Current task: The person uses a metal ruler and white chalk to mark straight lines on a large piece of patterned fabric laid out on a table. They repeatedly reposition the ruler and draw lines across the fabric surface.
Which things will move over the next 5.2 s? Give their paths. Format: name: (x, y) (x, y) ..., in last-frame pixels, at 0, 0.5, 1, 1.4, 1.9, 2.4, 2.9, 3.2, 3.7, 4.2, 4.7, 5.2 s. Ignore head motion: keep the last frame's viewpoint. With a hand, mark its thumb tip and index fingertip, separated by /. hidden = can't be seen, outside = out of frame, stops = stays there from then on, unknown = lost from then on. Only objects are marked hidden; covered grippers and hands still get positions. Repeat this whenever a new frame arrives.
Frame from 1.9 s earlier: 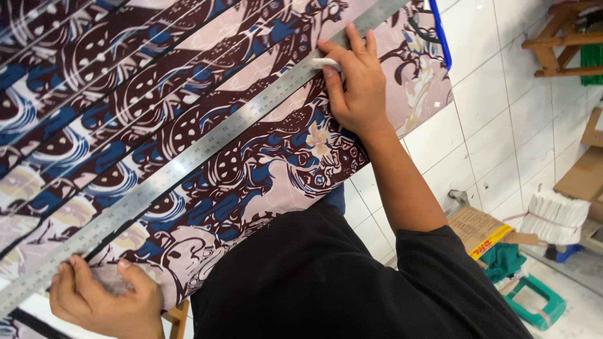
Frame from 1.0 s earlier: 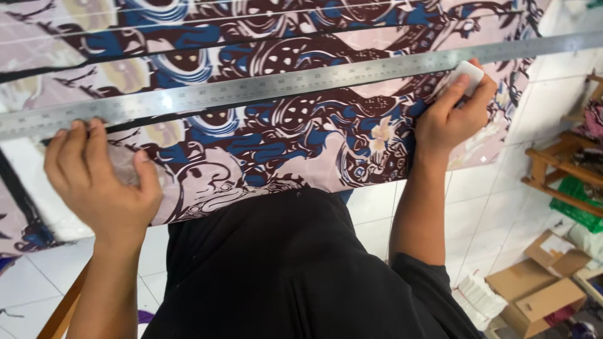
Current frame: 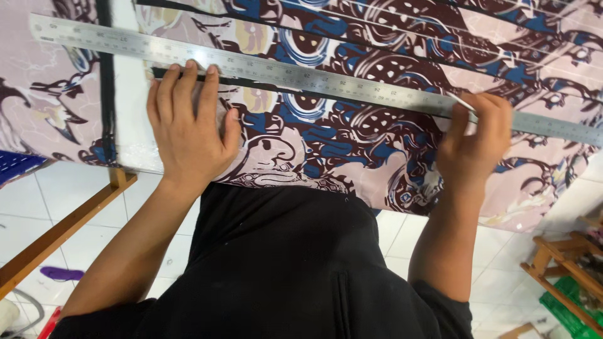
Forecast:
long metal ruler: (316, 81) (324, 81) (322, 79) (286, 75) (311, 79) (280, 72) (374, 96) (333, 80) (339, 86) (340, 80) (380, 89) (364, 120)
white tailor's chalk: (460, 102) (380, 73) (372, 73) (261, 57) (85, 22) (224, 38) (356, 80) (422, 102) (513, 131) (572, 146) (580, 172) (587, 196)
left hand: (232, 109)/(213, 71) (236, 111)/(227, 76) (238, 111)/(224, 72) (237, 112)/(219, 73) (223, 115)/(211, 85) (226, 111)/(232, 68) (229, 113)/(239, 70) (201, 111)/(201, 74) (186, 112)/(184, 62) (185, 113)/(180, 69) (156, 74)/(155, 42) (157, 83)/(142, 61)
right hand: (461, 101)/(463, 102) (384, 76)/(386, 63) (380, 76)/(379, 64) (272, 64)/(266, 51) (103, 26)/(86, 9) (234, 42)/(224, 26) (326, 82)/(318, 54) (433, 108)/(436, 90) (520, 137)/(529, 131) (586, 154)/(579, 151) outside (591, 197)/(580, 192)

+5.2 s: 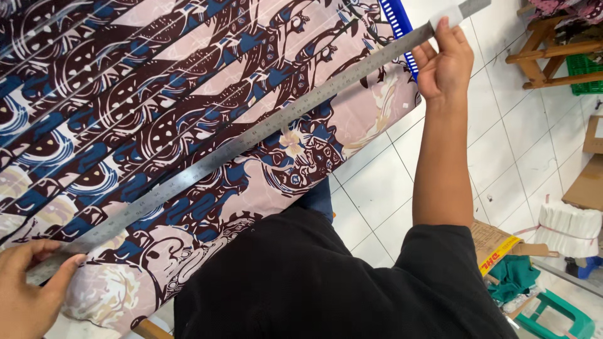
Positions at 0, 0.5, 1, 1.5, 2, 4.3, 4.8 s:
long metal ruler: (240, 144) (259, 171) stops
white tailor's chalk: (447, 18) (432, 33) (407, 10) hidden hidden hidden outside
layered patterned fabric: (184, 108) (184, 108) (187, 113) (175, 101) (175, 101) (195, 112) (214, 112)
left hand: (78, 265)/(55, 263) (101, 291)/(97, 281) (82, 245)/(45, 233) (102, 239)/(53, 205) (100, 249)/(48, 215) (102, 233)/(64, 226) (50, 254)/(13, 250)
right hand: (449, 17)/(439, 21) (432, 33)/(425, 42) (403, 6)/(408, 14) (342, 22)/(347, 6) (334, 36)/(323, 16) unknown

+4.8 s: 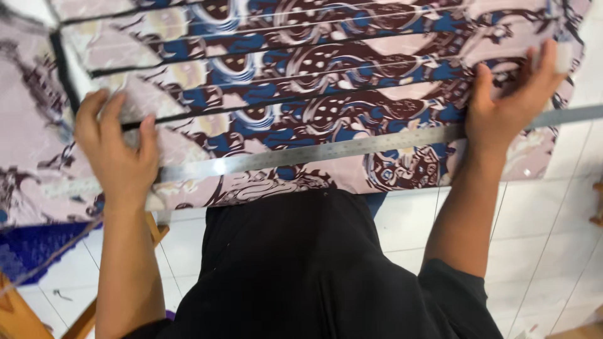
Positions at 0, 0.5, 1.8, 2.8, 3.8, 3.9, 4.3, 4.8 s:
long metal ruler: (325, 152) (325, 152) (295, 111) (292, 106) (329, 101) (337, 101) (314, 98) (304, 94)
white tailor's chalk: (562, 57) (505, 99) (522, 95) (511, 84) (374, 125) (366, 126) (371, 81) (378, 84)
layered patterned fabric: (316, 75) (328, 66) stops
left hand: (144, 124)/(122, 103) (233, 182)/(221, 173) (177, 142)/(161, 124) (182, 149)/(162, 126) (188, 144)/(173, 118) (191, 143)/(176, 117) (193, 150)/(173, 124) (185, 156)/(168, 131)
right hand: (481, 74)/(541, 47) (441, 115)/(486, 89) (441, 114)/(506, 82) (459, 91)/(491, 71) (343, 140)/(358, 113) (335, 141)/(349, 112) (340, 108)/(364, 70) (348, 105)/(373, 73)

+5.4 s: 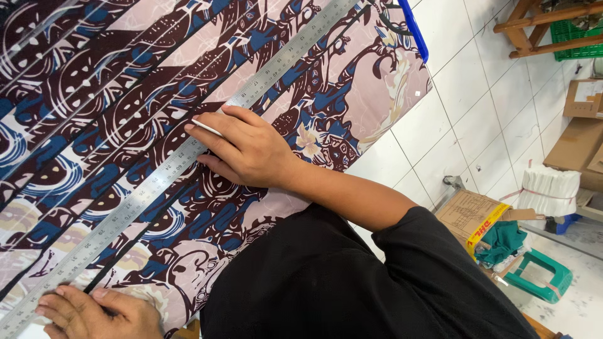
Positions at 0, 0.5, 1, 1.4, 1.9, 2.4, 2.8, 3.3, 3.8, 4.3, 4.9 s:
long metal ruler: (188, 153) (193, 159) (188, 157) (188, 154) (188, 152) (187, 151) (183, 151) (191, 130) (173, 150) (121, 209) (116, 220)
white tailor's chalk: (206, 127) (208, 133) (206, 129) (207, 127) (207, 126) (207, 124) (203, 121) (202, 97) (190, 116) (117, 197) outside
left hand: (97, 296)/(62, 291) (97, 298)/(63, 291) (95, 299)/(60, 292) (96, 297)/(58, 289) (98, 297)/(65, 288) (97, 297)/(64, 288) (99, 294)/(65, 286) (117, 256)/(78, 245) (131, 251)/(92, 230) (127, 262)/(87, 243) (123, 272)/(96, 257)
right hand: (199, 160)/(187, 126) (205, 162)/(189, 132) (200, 161)/(188, 130) (201, 160)/(189, 127) (202, 158)/(188, 126) (201, 157)/(188, 124) (198, 156)/(184, 124) (212, 102)/(203, 88) (198, 110)/(195, 109) (126, 193)/(118, 192) (0, 308)/outside

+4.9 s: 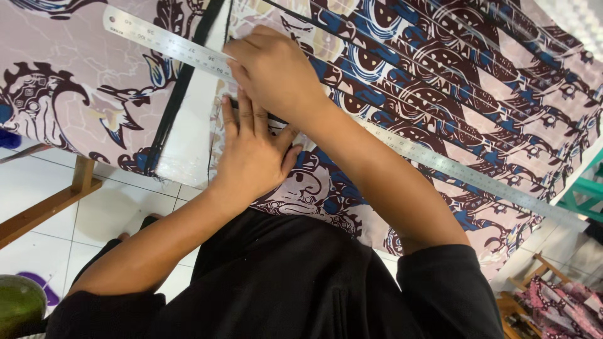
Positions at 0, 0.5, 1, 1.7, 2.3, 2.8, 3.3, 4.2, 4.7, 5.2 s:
long metal ruler: (363, 130) (338, 115) (396, 137) (361, 125) (357, 125) (354, 97) (384, 181) (379, 176) stops
white tailor's chalk: (226, 57) (338, 90) (420, 132) (502, 174) hidden hidden hidden (544, 210) (499, 155) (509, 126)
layered patterned fabric: (400, 99) (400, 99) (400, 99) (400, 99) (400, 99) (400, 99) (400, 99) (400, 99) (402, 107) (415, 97)
left hand: (299, 149)/(299, 119) (306, 148)/(319, 106) (318, 146)/(332, 106) (262, 145)/(274, 109) (262, 148)/(271, 107) (209, 81)/(203, 76) (188, 129)/(189, 109) (291, 89)/(294, 48) (334, 64)/outside (353, 15)/outside
right hand: (232, 63)/(230, 51) (338, 93)/(341, 80) (378, 121)/(381, 102) (506, 179)/(513, 176) unknown

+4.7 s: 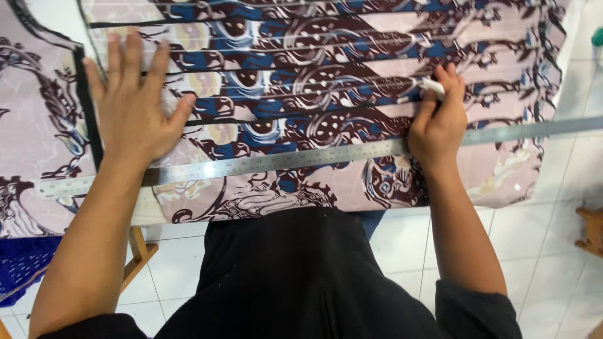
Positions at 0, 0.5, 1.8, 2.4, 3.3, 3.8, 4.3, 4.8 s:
long metal ruler: (316, 157) (316, 157) (284, 132) (273, 129) (273, 130) (266, 129) (283, 125) (347, 121)
white tailor's chalk: (430, 87) (436, 48) (453, 133) (453, 140) (458, 132) (460, 135) (464, 133) (422, 122)
layered patterned fabric: (320, 85) (327, 68) (324, 92) stops
left hand: (189, 94)/(161, 40) (191, 43)/outside (238, 177)/(210, 145) (240, 179)/(205, 142) (241, 176)/(209, 143) (241, 175)/(208, 141) (243, 172)/(212, 138) (254, 173)/(222, 138)
right hand: (432, 91)/(439, 71) (435, 51)/(448, 35) (450, 135)/(458, 117) (451, 144)/(459, 130) (456, 134)/(458, 130) (457, 134)/(460, 129) (460, 132)/(464, 120) (422, 128)/(424, 122)

